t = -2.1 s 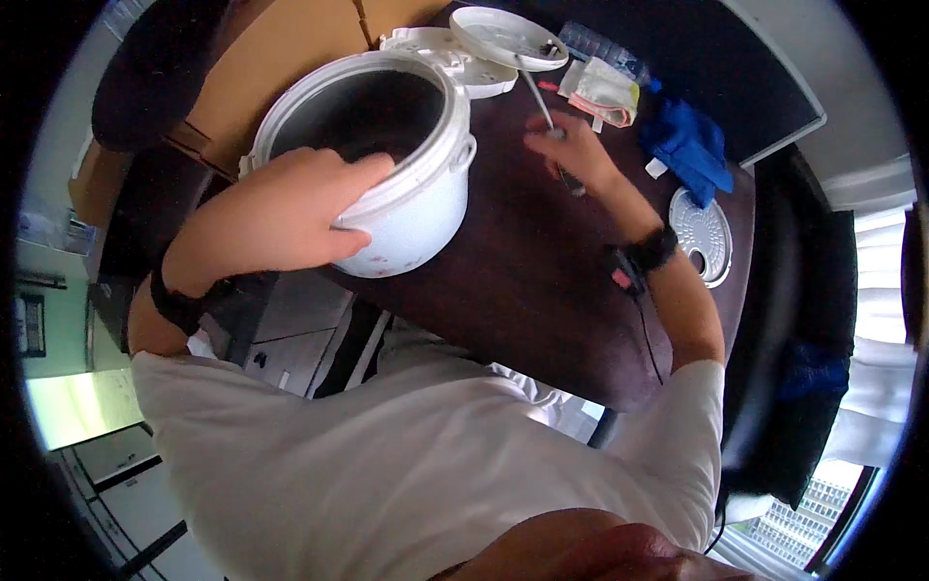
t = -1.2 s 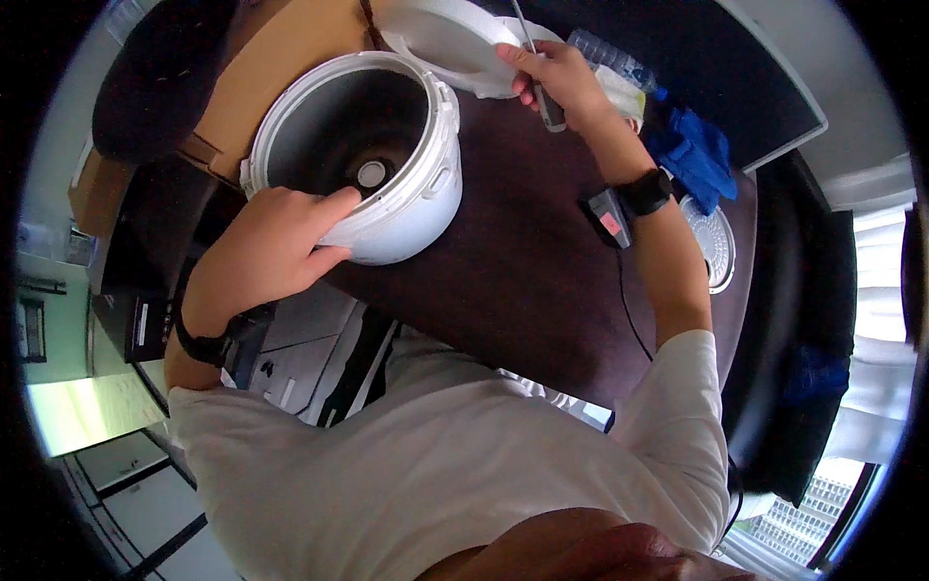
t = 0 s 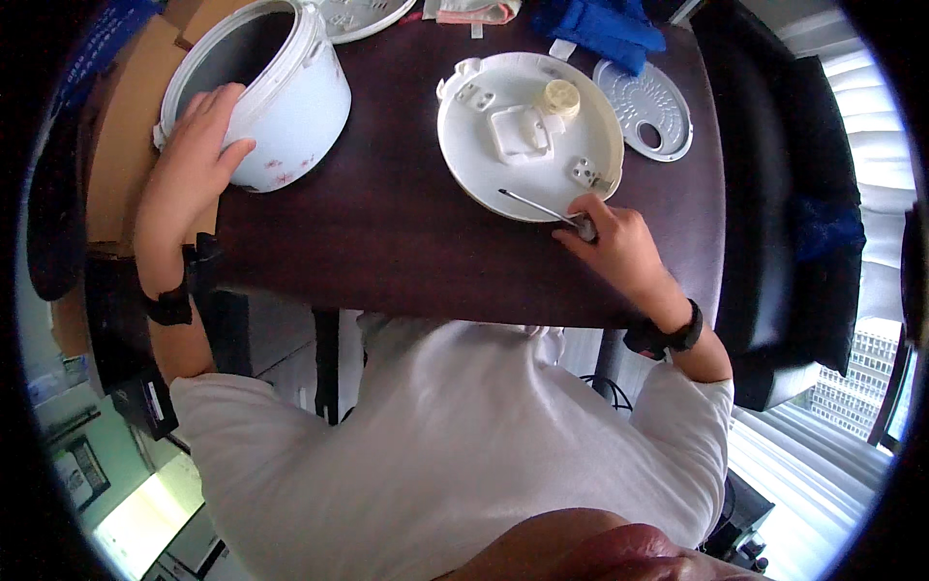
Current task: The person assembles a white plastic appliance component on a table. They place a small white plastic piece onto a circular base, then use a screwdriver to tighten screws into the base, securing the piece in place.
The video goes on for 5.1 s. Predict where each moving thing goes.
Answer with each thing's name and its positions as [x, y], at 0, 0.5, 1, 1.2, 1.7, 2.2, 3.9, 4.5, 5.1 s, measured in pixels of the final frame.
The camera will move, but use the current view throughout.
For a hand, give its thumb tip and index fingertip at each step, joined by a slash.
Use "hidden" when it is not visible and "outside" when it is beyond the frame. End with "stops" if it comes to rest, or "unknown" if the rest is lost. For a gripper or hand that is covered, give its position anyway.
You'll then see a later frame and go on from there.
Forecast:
round white plastic lid with cream vent: [530, 137] [523, 143] [488, 127] [464, 117] [440, 115] [494, 135] [557, 161] [658, 175] [678, 159]
gray-handled screwdriver: [576, 224] [638, 195] [624, 137] [621, 139] [635, 116] [624, 174] [649, 199] [746, 199] [765, 182]
small white plastic latch piece: [521, 134] [521, 134] [521, 134] [521, 134] [521, 134] [501, 151] [457, 84] [453, 98] [458, 95]
left hand: [238, 141]/[239, 86] [451, 107]/[426, 62] [462, 120]/[468, 100] [465, 122]/[472, 101] [470, 122]/[483, 107] [476, 179]/[501, 121] [442, 68]/[443, 52] [444, 91]/[451, 79] [570, 116]/[576, 136]
right hand: [562, 237]/[579, 211] [638, 226]/[632, 184] [623, 157]/[621, 111] [617, 148]/[620, 106] [617, 129]/[628, 117] [596, 172]/[599, 176] [627, 201]/[619, 194] [730, 197]/[722, 190] [743, 178]/[737, 169]

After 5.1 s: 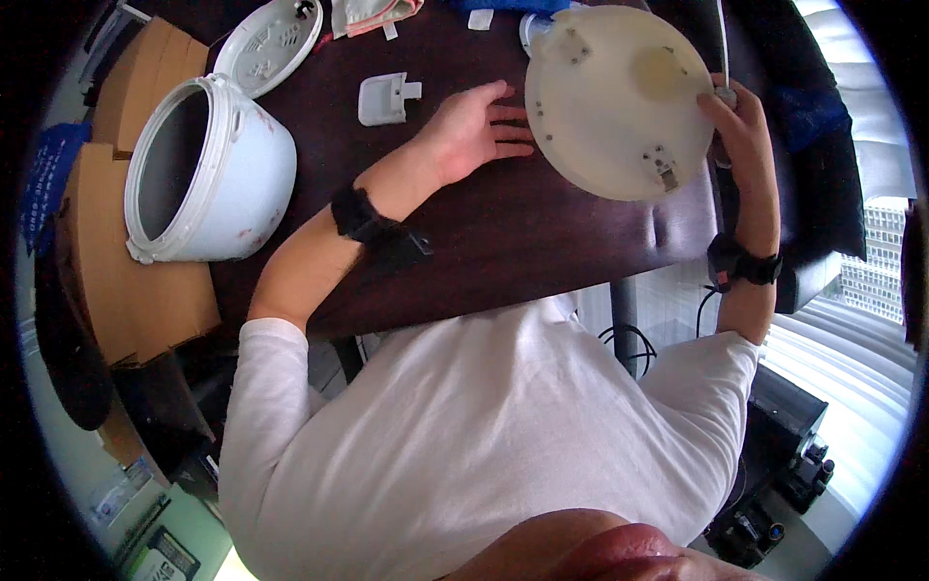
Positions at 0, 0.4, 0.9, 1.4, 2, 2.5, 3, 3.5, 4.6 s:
round white plastic lid with cream vent: [620, 103] [608, 97] [576, 111] [559, 116] [560, 119] [560, 116] [558, 118] [555, 119] [551, 115]
gray-handled screwdriver: [726, 93] [711, 72] [682, 104] [667, 110] [667, 117] [663, 118] [656, 119] [646, 113] [643, 88]
left hand: [505, 81]/[519, 97] [514, 95]/[526, 95] [624, 76]/[609, 33] [628, 69]/[613, 49] [628, 75]/[607, 57] [591, 40]/[577, 38] [599, 42]/[583, 40] [601, 50]/[585, 45] [531, 17]/[541, 26]
right hand: [702, 95]/[693, 86] [682, 73]/[675, 70] [652, 102]/[651, 99] [637, 109]/[635, 108] [637, 114]/[636, 113] [636, 117]/[634, 118] [628, 120]/[633, 112] [620, 118]/[631, 109] [614, 102]/[625, 87]

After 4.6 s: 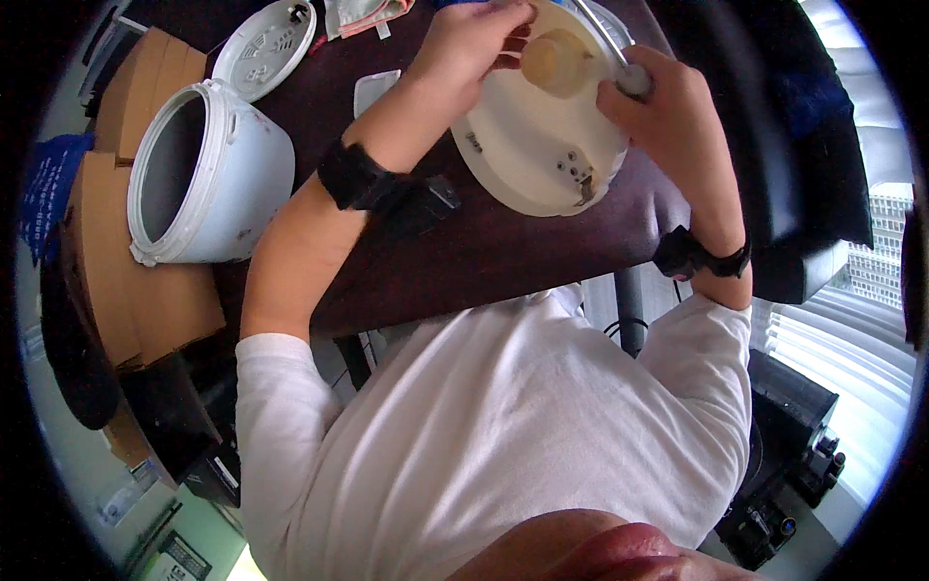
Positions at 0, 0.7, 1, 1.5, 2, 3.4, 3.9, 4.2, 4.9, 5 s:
round white plastic lid with cream vent: [540, 107] [548, 108] [551, 106] [551, 115] [552, 121] [543, 129] [543, 133] [539, 132] [573, 120] [573, 122]
gray-handled screwdriver: [631, 76] [654, 80] [661, 81] [662, 96] [664, 104] [653, 111] [648, 109] [645, 109] [683, 112] [684, 113]
left hand: [518, 11]/[529, 20] [474, 91]/[469, 87] [456, 113]/[452, 105] [439, 205]/[437, 195] [447, 188]/[438, 175] [464, 154]/[454, 145] [611, 86]/[604, 72] [611, 85]/[603, 74] [488, 117]/[481, 107] [488, 112]/[482, 102]
right hand: [603, 90]/[614, 76] [624, 86]/[625, 86] [631, 84]/[628, 88] [633, 97]/[631, 98] [634, 105]/[630, 108] [626, 116]/[622, 112] [615, 109]/[616, 108] [610, 114]/[614, 110] [652, 109]/[647, 109] [656, 110]/[651, 108]

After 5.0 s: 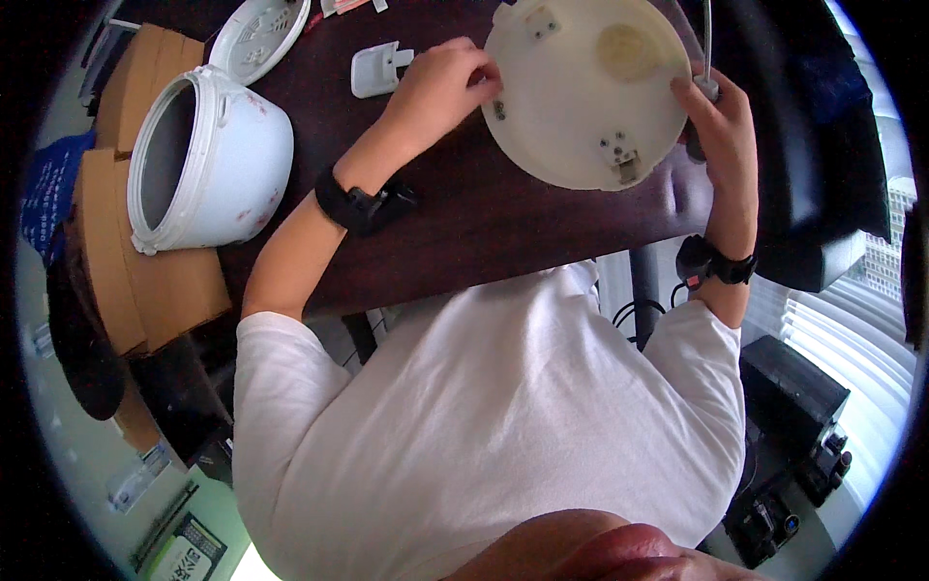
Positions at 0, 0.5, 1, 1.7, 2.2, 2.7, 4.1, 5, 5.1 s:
round white plastic lid with cream vent: [586, 90] [710, 41] outside outside outside [497, 136] [340, 95] [325, 67] [323, 71]
gray-handled screwdriver: [707, 84] [811, 84] [742, 4] outside [803, 38] [623, 102] [505, 28] [475, 71] [474, 74]
left hand: [495, 80]/[489, 70] [538, 53]/[554, 28] [554, 66]/[570, 47] [554, 84]/[570, 61] [560, 47]/[548, 5] [417, 67]/[431, 66] [287, 37]/outside [292, 16]/outside [292, 18]/outside
right hand: [677, 79]/[671, 78] [778, 68]/[778, 65] outside outside [766, 14]/[764, 9] [594, 103]/[590, 102] [516, 59]/[524, 27] [479, 101]/[494, 78] [477, 104]/[492, 81]

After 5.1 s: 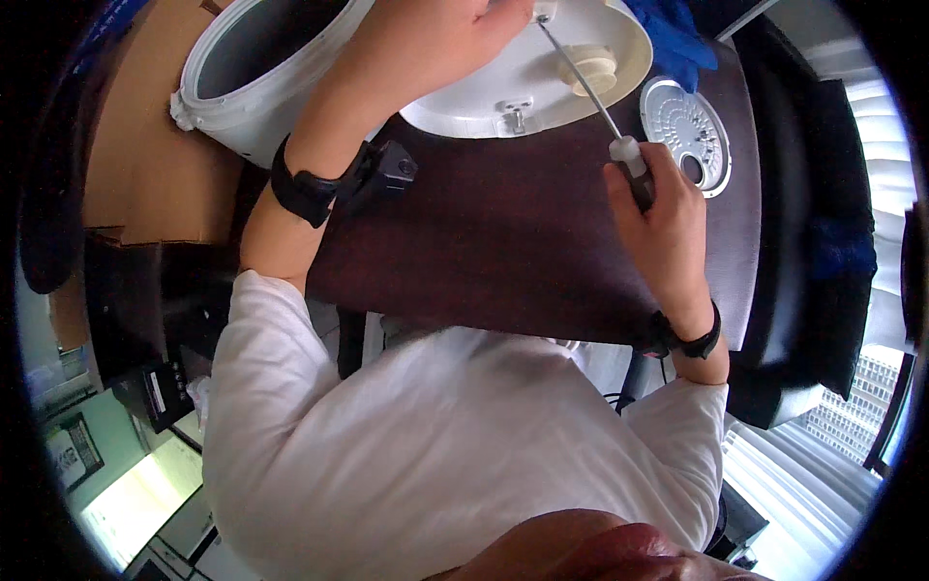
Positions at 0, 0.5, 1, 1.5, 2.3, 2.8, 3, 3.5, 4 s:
round white plastic lid with cream vent: [521, 60] [543, 66] [555, 66] stops
gray-handled screwdriver: [623, 145] [639, 161] [648, 157] [646, 160] [626, 164] [625, 164] [635, 166] [665, 145] [642, 166]
left hand: outside [574, 7]/outside [591, 10]/outside [589, 10]/outside [587, 6]/outside [586, 4]/outside [589, 8]/outside [599, 7]/outside [597, 8]/outside
right hand: [613, 172]/[634, 159] [630, 185]/[650, 173] [639, 181]/[661, 170] [638, 182]/[659, 173] [608, 178]/[633, 187] [605, 177]/[612, 210] [659, 149]/[621, 198] [652, 146]/[665, 168] [665, 140]/[635, 197]

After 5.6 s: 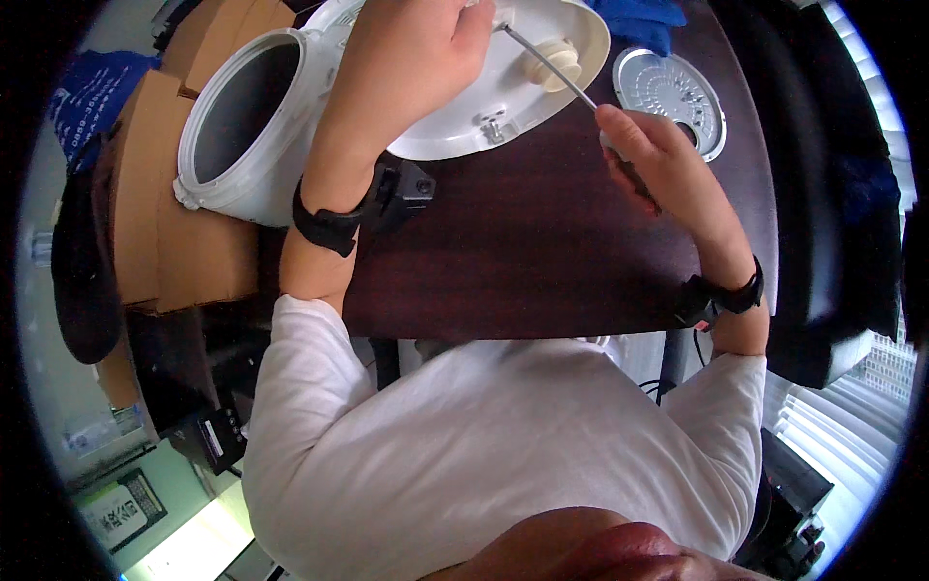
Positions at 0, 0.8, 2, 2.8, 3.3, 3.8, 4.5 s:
gray-handled screwdriver: [602, 116] [651, 108] [624, 129] [639, 118] [612, 150] [606, 147] [639, 106]
right hand: [604, 105]/[614, 167] [624, 118]/[676, 128] [660, 127]/[628, 132] [663, 135]/[656, 108] [644, 152]/[612, 181] [637, 150]/[605, 176] [665, 149]/[663, 122]

